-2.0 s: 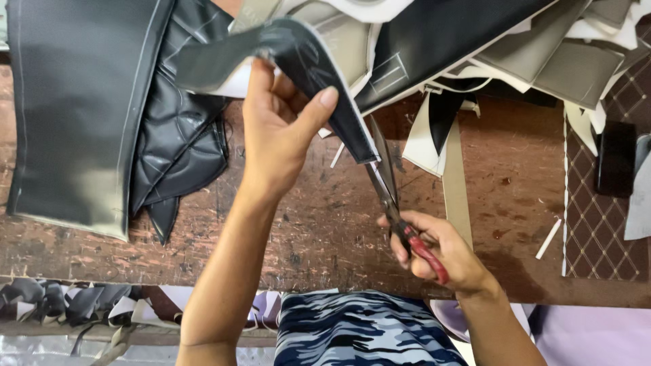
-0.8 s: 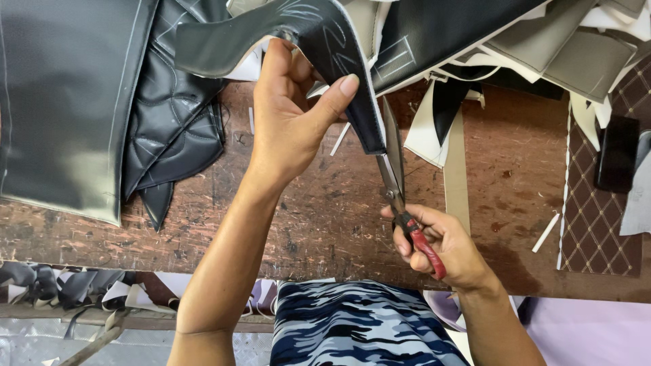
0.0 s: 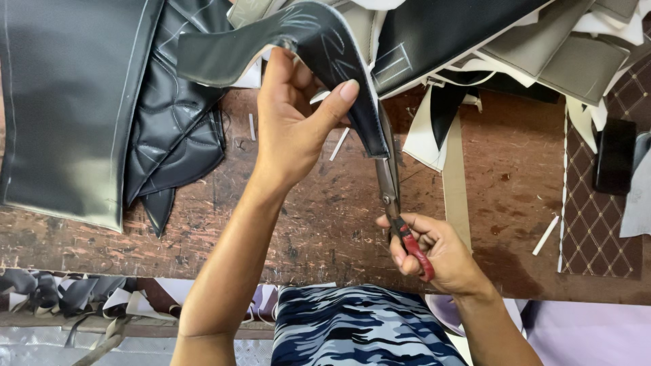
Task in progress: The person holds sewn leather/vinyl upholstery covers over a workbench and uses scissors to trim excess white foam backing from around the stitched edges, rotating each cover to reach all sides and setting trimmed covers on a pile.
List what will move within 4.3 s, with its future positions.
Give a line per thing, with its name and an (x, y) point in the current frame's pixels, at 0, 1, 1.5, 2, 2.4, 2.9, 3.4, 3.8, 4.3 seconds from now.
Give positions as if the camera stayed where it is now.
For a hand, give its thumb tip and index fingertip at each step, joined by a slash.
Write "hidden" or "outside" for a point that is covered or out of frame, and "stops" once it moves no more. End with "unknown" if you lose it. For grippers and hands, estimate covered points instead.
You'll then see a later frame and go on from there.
red-handled scissors: (393, 206) (384, 211) (377, 237) (370, 238) (367, 230) (368, 225) (367, 229) (376, 238) (375, 234)
long black vinyl strip with white foam backing: (300, 28) (281, 96) (274, 117) (273, 136) (273, 139) (273, 144) (271, 148) (283, 147) (288, 151)
left hand: (350, 85)/(324, 41) (349, 144)/(336, 116) (309, 158)/(302, 144) (316, 176)/(303, 157) (323, 188)/(318, 169) (334, 205)/(330, 190) (294, 170)/(282, 151) (315, 180)/(306, 159) (323, 194)/(320, 176)
right hand: (399, 266)/(382, 219) (400, 261)/(374, 227) (388, 278)/(375, 254) (381, 278)/(364, 254) (387, 263)/(363, 247) (373, 258)/(361, 243) (373, 262)/(363, 247) (370, 259)/(360, 237) (366, 253)/(354, 233)

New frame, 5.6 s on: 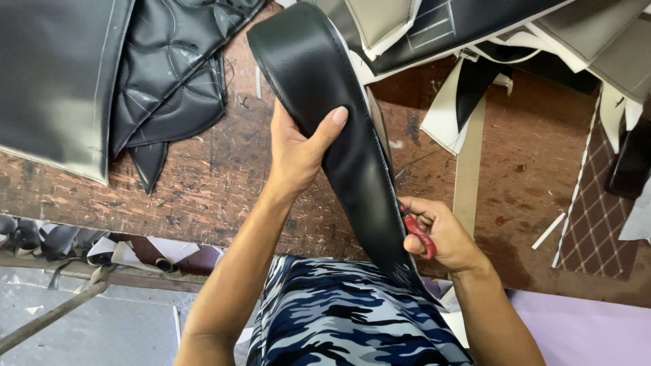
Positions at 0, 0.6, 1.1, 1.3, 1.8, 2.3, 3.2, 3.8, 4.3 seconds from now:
red-handled scissors: (403, 208) (402, 220) (411, 200) (416, 205) (416, 201) (425, 197) (431, 190) (439, 187) (468, 172)
long black vinyl strip with white foam backing: (325, 102) (315, 127) (354, 104) (349, 98) (364, 104) (383, 97) (397, 80) (423, 59) (455, 83)
left hand: (341, 113)/(316, 75) (250, 36)/(285, 8) outside outside outside outside (389, 36)/outside (416, 63)/outside (478, 52)/outside
right hand: (400, 248)/(385, 208) (408, 271)/(389, 230) (424, 268)/(384, 210) (424, 272)/(392, 204) (418, 254)/(395, 201) (427, 256)/(399, 202) (425, 241)/(405, 188) (423, 229)/(409, 179) (456, 270)/(425, 182)

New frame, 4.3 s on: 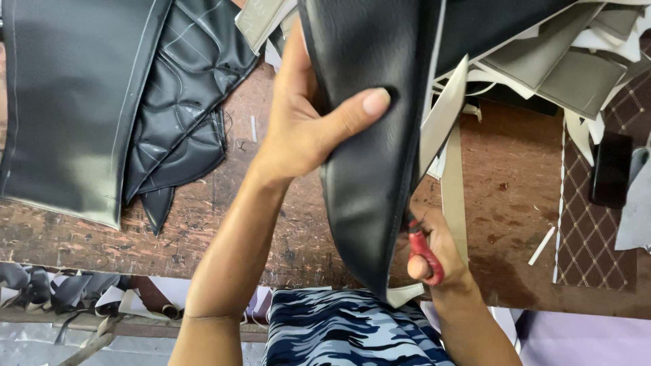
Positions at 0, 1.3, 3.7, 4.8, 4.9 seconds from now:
red-handled scissors: (418, 188) (447, 163) (481, 165) (456, 167) (456, 164)
long black vinyl strip with white foam backing: (371, 122) (424, 77) outside outside outside
long curved white foam trimming: hidden hidden (353, 174) (297, 163) (293, 199)
thin white foam trimming: (335, 200) (335, 200) (335, 200) (286, 241) hidden
left hand: (380, 100)/(341, 10) (446, 82)/outside outside (282, 196)/(286, 171) (284, 240)/(286, 212)
right hand: (414, 272)/(388, 200) (416, 246)/(393, 198) (455, 227)/(451, 186) (434, 212)/(436, 187) (434, 209)/(436, 185)

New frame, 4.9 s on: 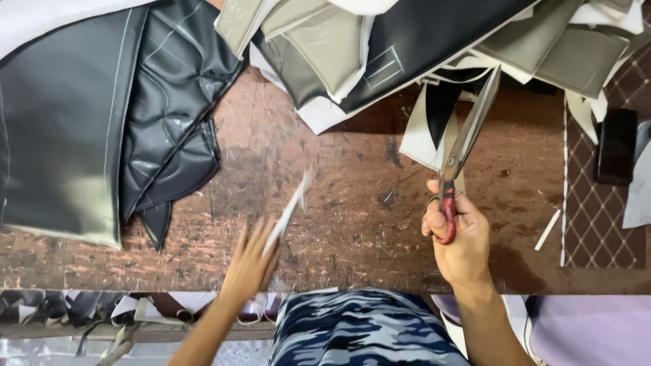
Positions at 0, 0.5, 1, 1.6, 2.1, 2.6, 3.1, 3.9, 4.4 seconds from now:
red-handled scissors: (453, 166) (458, 166) (497, 198) (478, 174) (504, 173) (445, 177) (411, 199) (428, 183) (442, 182)
curved grey vinyl cover with white foam backing: outside outside outside (437, 21) (471, 95) outside hidden hidden hidden
left hand: (283, 253)/(283, 225) (269, 268)/(262, 249) outside (281, 159)/(289, 126) (358, 204)/(363, 170) unknown
right hand: (433, 215)/(433, 188) (443, 218)/(429, 182) (468, 242)/(467, 212) (460, 213)/(450, 185) (473, 205)/(470, 180) (428, 231)/(420, 190) (422, 304)/(379, 210) (426, 285)/(392, 202) (456, 298)/(400, 210)

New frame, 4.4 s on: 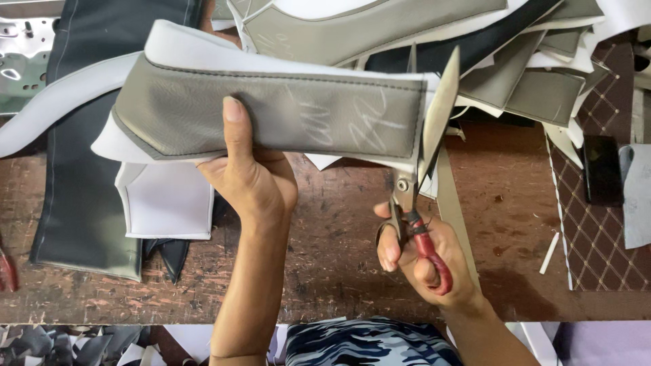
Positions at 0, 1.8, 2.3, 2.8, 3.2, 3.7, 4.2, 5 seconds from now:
red-handled scissors: (409, 186) (377, 235) (373, 233) (377, 237) (380, 231) (379, 224) (383, 228) (385, 221)
curved grey vinyl cover with white foam backing: (264, 112) hidden (293, 138) (300, 142) (299, 131) (304, 125) (306, 127) (332, 127)
right hand: (423, 272)/(382, 213) (412, 301)/(366, 254) (402, 299)/(365, 257) (398, 294)/(363, 254) (393, 287)/(367, 251) (394, 286)/(361, 243) (390, 287)/(364, 245) (411, 292)/(369, 245)

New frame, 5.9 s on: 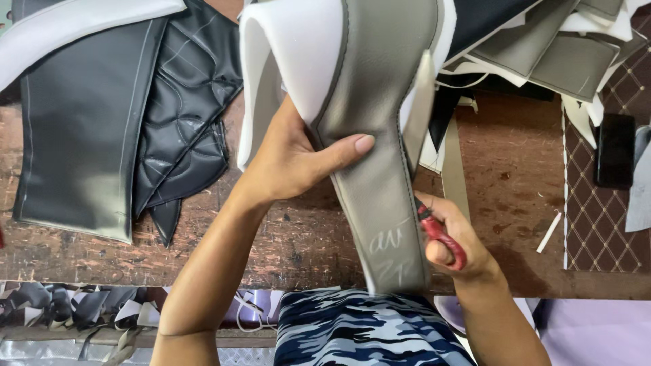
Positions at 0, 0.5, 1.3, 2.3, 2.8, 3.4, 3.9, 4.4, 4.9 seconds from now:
red-handled scissors: (416, 188) (401, 193) (414, 195) (425, 191) (433, 190) (422, 173) (440, 214) (465, 202) (489, 215)
curved grey vinyl cover with white foam backing: (361, 102) (349, 107) (352, 89) (374, 86) (375, 81) (368, 100) (361, 144) (404, 97) (416, 105)
left hand: (363, 145)/(347, 75) (271, 88)/(332, 68) (347, 113)/(328, 72) (386, 112)/(376, 92) (391, 124)/(379, 98) (348, 147)/(354, 118) (213, 85)/(283, 76) (248, 17)/(246, 23) outside
right hand: (443, 257)/(386, 202) (405, 255)/(395, 202) (436, 255)/(387, 199) (427, 243)/(388, 193) (443, 237)/(391, 194) (430, 230)/(402, 195) (463, 283)/(428, 237) (502, 285)/(431, 227) (533, 315)/(441, 232)

